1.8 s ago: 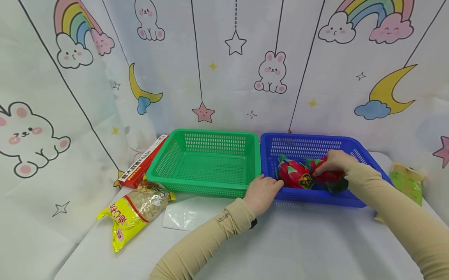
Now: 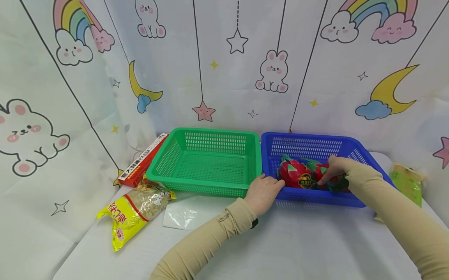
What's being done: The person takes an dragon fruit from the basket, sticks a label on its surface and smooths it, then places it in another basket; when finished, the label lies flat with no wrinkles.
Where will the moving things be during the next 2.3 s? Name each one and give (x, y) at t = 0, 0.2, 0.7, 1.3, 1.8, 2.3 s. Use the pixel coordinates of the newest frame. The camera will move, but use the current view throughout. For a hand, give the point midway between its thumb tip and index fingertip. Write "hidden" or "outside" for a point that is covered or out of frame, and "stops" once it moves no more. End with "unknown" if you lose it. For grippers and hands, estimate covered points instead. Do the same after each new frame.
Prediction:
right hand: (327, 172) (327, 172) (326, 172) (328, 170) (332, 166) (333, 165)

